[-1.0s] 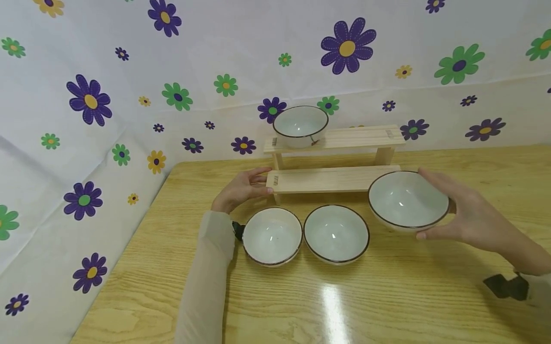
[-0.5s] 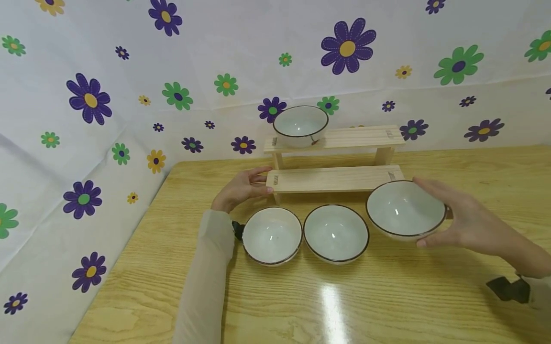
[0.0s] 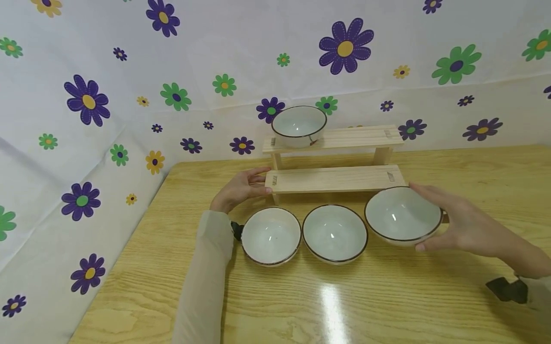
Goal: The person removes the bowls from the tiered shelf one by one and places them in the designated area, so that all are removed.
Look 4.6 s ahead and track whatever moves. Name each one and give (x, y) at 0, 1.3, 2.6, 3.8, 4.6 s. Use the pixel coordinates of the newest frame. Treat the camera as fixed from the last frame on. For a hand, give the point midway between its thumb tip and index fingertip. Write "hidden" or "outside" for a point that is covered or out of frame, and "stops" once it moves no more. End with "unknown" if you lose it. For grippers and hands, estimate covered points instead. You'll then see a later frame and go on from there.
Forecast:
white bowl with brown rim: (403, 217) (405, 233) stops
right hand: (409, 213) (416, 216) (360, 121) (325, 122) (308, 125)

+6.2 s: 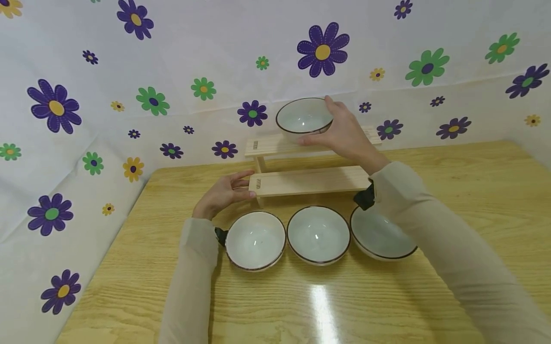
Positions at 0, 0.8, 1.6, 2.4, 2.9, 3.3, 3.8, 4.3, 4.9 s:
white bowl with brown rim: (305, 120) (337, 126) (367, 134) (387, 145) (404, 151) (417, 158) (426, 165) (437, 173) (447, 184)
right hand: (313, 120) (345, 124) (374, 133) (393, 144) (408, 152) (421, 158) (431, 166) (437, 172) (453, 183)

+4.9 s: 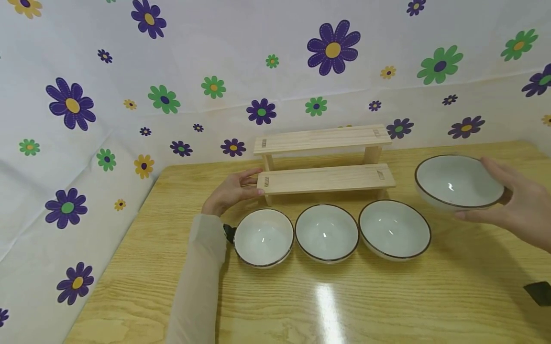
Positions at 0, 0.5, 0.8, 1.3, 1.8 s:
white bowl with brown rim: (459, 184) (464, 198) (463, 201) (460, 212) (463, 222)
right hand: (466, 183) (471, 196) (471, 199) (468, 209) (473, 217)

